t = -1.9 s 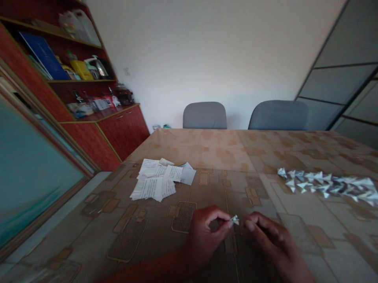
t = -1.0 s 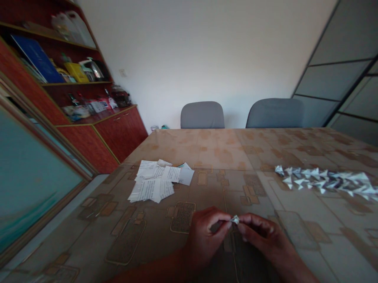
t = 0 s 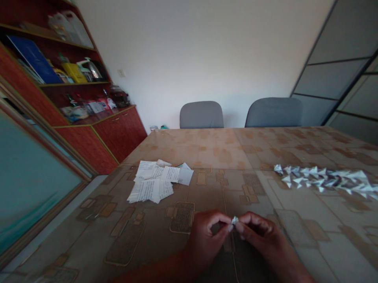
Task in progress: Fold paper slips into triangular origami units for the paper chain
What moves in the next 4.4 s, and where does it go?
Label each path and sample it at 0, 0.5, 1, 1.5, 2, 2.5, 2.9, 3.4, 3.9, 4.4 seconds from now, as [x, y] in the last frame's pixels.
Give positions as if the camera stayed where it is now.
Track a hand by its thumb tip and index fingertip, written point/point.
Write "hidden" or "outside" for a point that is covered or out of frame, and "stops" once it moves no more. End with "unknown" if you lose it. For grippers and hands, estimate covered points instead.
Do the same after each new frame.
left hand: [232, 225]/[237, 230] [234, 227]/[237, 232] [229, 228]/[234, 232] [234, 229]/[236, 230] [234, 229]/[234, 229] [234, 229]/[227, 228] [236, 229]/[227, 229] [238, 229]/[227, 228] stops
right hand: [235, 227]/[238, 235] [237, 223]/[241, 231] [242, 231]/[235, 227] [240, 230]/[234, 225] [240, 230]/[233, 225] [240, 231]/[231, 228] [240, 230]/[233, 231] [239, 229]/[233, 227] [239, 229]/[237, 233] [242, 226]/[240, 224]

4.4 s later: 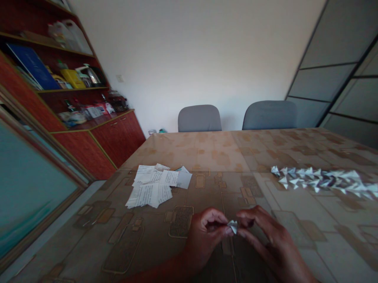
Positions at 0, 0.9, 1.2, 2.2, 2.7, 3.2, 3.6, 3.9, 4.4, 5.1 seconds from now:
small folded origami unit: [233, 226] [235, 228] [234, 228] [235, 227] [234, 228] [232, 226] [233, 229] [232, 227] [245, 218] [256, 216]
left hand: [234, 231]/[227, 228] [233, 230]/[233, 231] [231, 227]/[232, 231] [233, 231]/[231, 229] [235, 230]/[232, 232] [230, 226]/[228, 229] [227, 229]/[230, 230] [226, 227]/[227, 229] [223, 225]/[228, 229] [221, 222]/[226, 227]
right hand: [240, 228]/[238, 227] [241, 226]/[240, 234] [240, 228]/[240, 235] [239, 226]/[239, 234] [240, 226]/[240, 235] [241, 224]/[240, 232] [241, 224]/[239, 229] [239, 225]/[236, 229] [249, 214]/[246, 220] [266, 215]/[260, 218]

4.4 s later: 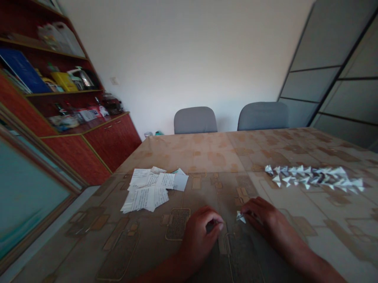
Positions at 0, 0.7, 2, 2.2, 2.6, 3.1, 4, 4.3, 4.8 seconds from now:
small folded origami unit: [240, 217] [251, 214] [282, 189] [281, 189] [282, 190] [280, 192] [286, 194] [284, 193] [284, 191]
right hand: [244, 213]/[242, 219] [261, 213]/[255, 216] [289, 190]/[286, 191] [289, 188]/[285, 190] [287, 189]/[285, 192] [286, 191]/[286, 193] [291, 192]/[288, 195] [289, 192]/[288, 196] [293, 190]/[288, 191]

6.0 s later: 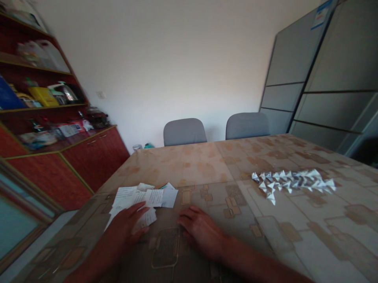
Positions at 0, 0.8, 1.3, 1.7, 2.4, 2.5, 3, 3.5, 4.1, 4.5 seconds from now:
printed square paper slip: [118, 218] [120, 216] [120, 216] [120, 216] [107, 232] [107, 232] [178, 225] [200, 231] [215, 242] [217, 247]
left hand: [145, 226]/[149, 209] [135, 229]/[141, 220] unknown
right hand: [183, 231]/[177, 229] [174, 227]/[173, 226] [175, 227]/[173, 226] [176, 226]/[173, 227] [188, 229]/[181, 234] [191, 234]/[180, 228] [199, 231]/[196, 225] [216, 228]/[215, 236] [232, 262]/[227, 259] [229, 261]/[232, 268]

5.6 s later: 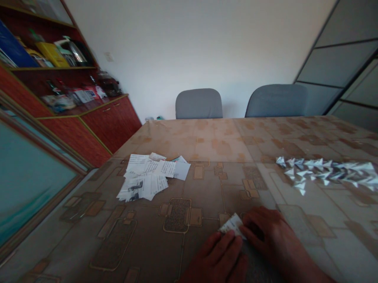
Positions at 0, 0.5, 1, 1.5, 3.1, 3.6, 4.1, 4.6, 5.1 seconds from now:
printed square paper slip: [233, 225] [233, 223] [233, 224] [241, 228] [238, 229] [236, 223] [232, 217] stops
left hand: [244, 272]/[244, 259] [243, 263]/[244, 251] [242, 262]/[242, 257] [245, 260]/[244, 255] [232, 257]/[227, 240] [231, 226]/[225, 233] [236, 241]/[232, 236] [225, 252]/[223, 238] [221, 251]/[220, 239]
right hand: [244, 226]/[248, 232] [243, 225]/[248, 232] [243, 223]/[246, 231] [263, 233]/[258, 238] unknown

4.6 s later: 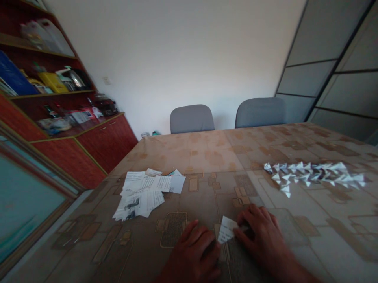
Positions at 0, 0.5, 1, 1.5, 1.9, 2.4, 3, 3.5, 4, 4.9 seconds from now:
printed square paper slip: [226, 230] [228, 229] [228, 225] [227, 227] [227, 226] [226, 228] [230, 228] [227, 223] [229, 230] [230, 236]
left hand: [222, 264]/[220, 249] [219, 263]/[216, 250] [225, 235]/[225, 236] [218, 247]/[221, 244] [226, 243]/[229, 242] [215, 252]/[218, 244] [227, 242]/[224, 236] [223, 231]/[225, 235] [225, 228]/[225, 235] [221, 229]/[224, 235]
right hand: [240, 228]/[240, 227] [244, 226]/[244, 225] [242, 229]/[237, 227] [242, 227]/[242, 233] [239, 231]/[239, 235] [242, 229]/[241, 233] [240, 227]/[238, 233] [239, 233]/[235, 232] [235, 230]/[237, 238] [238, 220]/[243, 234]

